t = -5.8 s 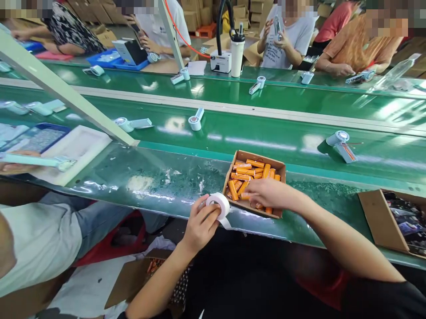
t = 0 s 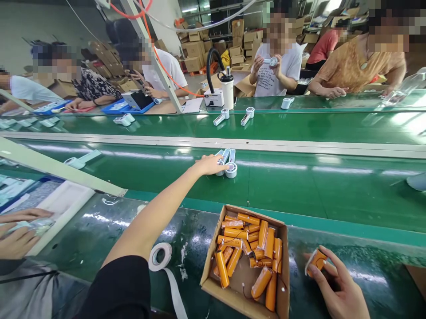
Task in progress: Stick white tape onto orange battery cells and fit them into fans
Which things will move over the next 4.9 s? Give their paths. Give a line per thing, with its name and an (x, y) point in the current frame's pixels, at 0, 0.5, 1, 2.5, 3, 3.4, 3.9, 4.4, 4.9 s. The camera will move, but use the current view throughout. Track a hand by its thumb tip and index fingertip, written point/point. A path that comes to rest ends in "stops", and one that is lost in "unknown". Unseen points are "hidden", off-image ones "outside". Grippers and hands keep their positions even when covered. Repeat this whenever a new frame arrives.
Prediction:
white tape roll: (160, 256) (160, 256) (160, 256) (160, 256) (160, 256) (160, 256) (177, 247) (188, 305) (203, 284)
light blue handheld fan: (218, 159) (214, 163) (283, 184) (346, 238) (348, 240) (338, 231) (357, 244) (366, 251) (366, 251)
light blue handheld fan: (224, 162) (226, 166) (320, 202) (341, 286) stops
light blue handheld fan: (231, 166) (236, 166) (291, 211) (330, 307) stops
orange battery cell: (317, 261) (359, 297) outside (403, 256) (374, 251) (346, 239) (364, 255) (384, 273) (384, 273)
left hand: (229, 168)/(224, 159) (236, 164)/(232, 158) (322, 225)/(313, 211) (324, 227)/(328, 231) (335, 230)/(338, 234) (343, 221)/(346, 222) (190, 270)/(189, 264) outside outside

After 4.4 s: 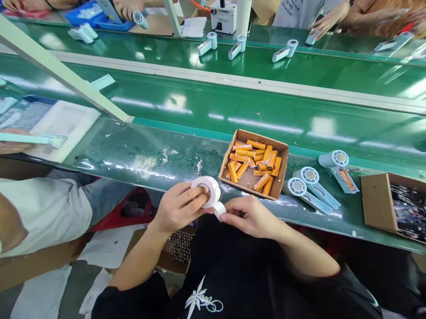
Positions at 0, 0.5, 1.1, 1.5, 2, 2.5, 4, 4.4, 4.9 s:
white tape roll: (206, 191) (216, 183) (222, 188) (230, 195) (238, 191) (186, 179) stops
light blue handheld fan: (316, 183) (316, 183) (316, 183) (316, 183) (316, 183) (316, 183) (314, 172) (316, 169) (310, 162)
orange battery cell: hidden hidden (246, 167) (247, 193) (269, 177) (419, 198) (320, 169) (320, 173) (325, 176)
left hand: (207, 204)/(208, 197) (206, 192)/(218, 190) (212, 195)/(224, 194) (222, 202)/(230, 201) (239, 199)/(246, 198) (191, 184)/(192, 172) (311, 162)/(311, 163) (314, 159)/(316, 160) (304, 157)/(310, 150)
right hand: (222, 221)/(221, 218) (232, 171)/(237, 164) (247, 170)/(244, 166) (245, 202)/(252, 199) (261, 180)/(259, 169) (410, 195)/outside (315, 174)/(319, 167) (315, 176)/(317, 169) (312, 175)/(309, 167)

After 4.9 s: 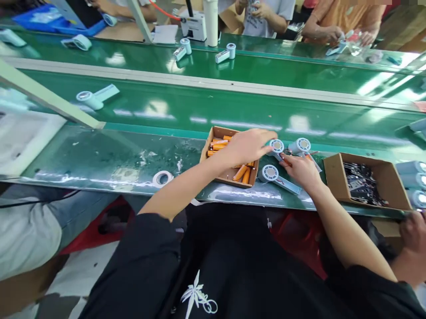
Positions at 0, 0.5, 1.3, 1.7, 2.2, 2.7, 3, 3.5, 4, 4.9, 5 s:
white tape roll: (162, 179) (166, 182) (204, 181) (211, 185) (224, 192) (226, 183) (189, 177) (204, 176) stops
light blue handheld fan: (278, 151) (290, 155) stops
light blue handheld fan: (278, 178) (278, 178) (278, 178) (278, 178) (278, 178) (278, 178) (278, 178) (278, 178) (284, 181) (288, 186) (289, 187)
orange battery cell: hidden hidden hidden (240, 167) (246, 175) (248, 170) (305, 157) (316, 171) (318, 178) (294, 182) (296, 183)
left hand: (269, 145)/(274, 139) (171, 192)/(171, 188) (200, 191)/(207, 188) (205, 193)/(214, 192) (215, 196)/(224, 197) (229, 191)/(231, 191) (201, 188)/(200, 185) (252, 182)/(256, 183) (276, 179)/(273, 181) (277, 174)/(280, 176) (280, 173)/(282, 174)
right hand: (282, 162)/(280, 157) (286, 164)/(286, 154) (226, 154)/(224, 155) (244, 157)/(237, 157) (241, 187)/(237, 172) (242, 177)/(242, 169) (300, 164)/(302, 155) (306, 180)/(327, 176) (301, 187)/(317, 177) (290, 191)/(286, 185) (292, 190)/(288, 184)

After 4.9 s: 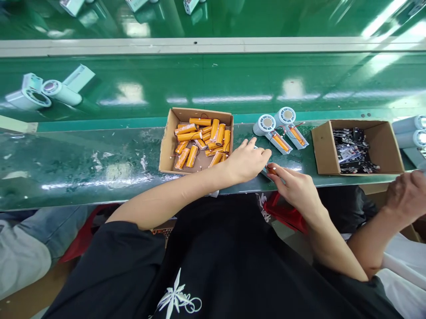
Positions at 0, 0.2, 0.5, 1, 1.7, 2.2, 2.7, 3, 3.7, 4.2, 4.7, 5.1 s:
white tape roll: (161, 178) (161, 178) (161, 178) (161, 178) (185, 200) (185, 200) (132, 234) (163, 220) (173, 205) (175, 198) (179, 202) (142, 197)
light blue handheld fan: (268, 170) (268, 171) (268, 171) (263, 150) (258, 149) stops
orange battery cell: (272, 167) (273, 169) (271, 165) (266, 159) (264, 162) stops
orange battery cell: hidden hidden hidden hidden hidden hidden hidden (182, 159) (193, 186) (201, 181) (206, 183) (255, 158)
left hand: (256, 158)/(260, 159) (259, 157)/(262, 156) (260, 161)/(262, 156) (170, 177)/(173, 184) (192, 203)/(196, 196) (183, 203)/(193, 204) (73, 246)/(127, 242) (145, 230)/(166, 228) (162, 207)/(177, 216) (160, 204)/(182, 210) (161, 210)/(181, 212) (132, 193)/(151, 196)
right hand: (272, 175)/(268, 168) (274, 174)/(269, 167) (261, 174)/(258, 170) (265, 165)/(267, 157) (205, 203)/(190, 201) (216, 200)/(202, 196) (198, 181)/(189, 178) (184, 158)/(182, 160) (197, 193)/(185, 180) (199, 188)/(196, 169) (204, 192)/(210, 167) (244, 165)/(249, 137)

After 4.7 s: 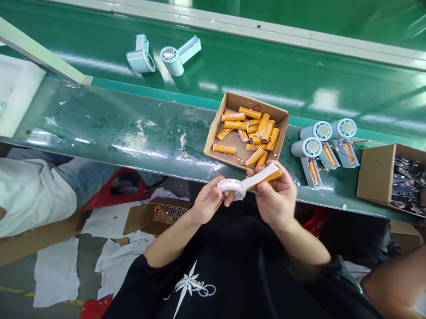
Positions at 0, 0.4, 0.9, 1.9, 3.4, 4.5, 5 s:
white tape roll: (231, 189) (184, 173) (176, 160) stops
light blue handheld fan: (346, 139) (346, 139) (346, 139) (346, 139) (346, 139) (346, 139) (376, 167)
light blue handheld fan: (324, 141) (324, 141) (324, 141) (324, 141) (324, 141) (324, 141) (321, 151)
light blue handheld fan: (178, 57) (178, 57) (178, 57) (204, 42) (248, 61) (409, 133) (418, 168)
orange battery cell: (349, 153) (349, 153) (349, 153) (349, 153) (349, 153) (349, 153) (336, 165)
orange battery cell: (329, 156) (329, 156) (329, 156) (329, 156) (329, 156) (329, 156) (321, 161)
orange battery cell: (265, 177) (344, 165) (245, 185) (264, 197) (254, 77) hidden hidden
left hand: (217, 192)/(226, 198) (179, 166)/(189, 173) (236, 196)/(235, 183) (216, 74)/(215, 68) (247, 64)/(246, 66) (299, 156)/(323, 139) (298, 154)/(333, 141)
right hand: (262, 185)/(270, 161) (326, 170)/(340, 141) (248, 191)/(244, 175) (261, 203)/(260, 202) (253, 80)/(250, 77) (362, 138)/(355, 135) (321, 167)/(352, 144)

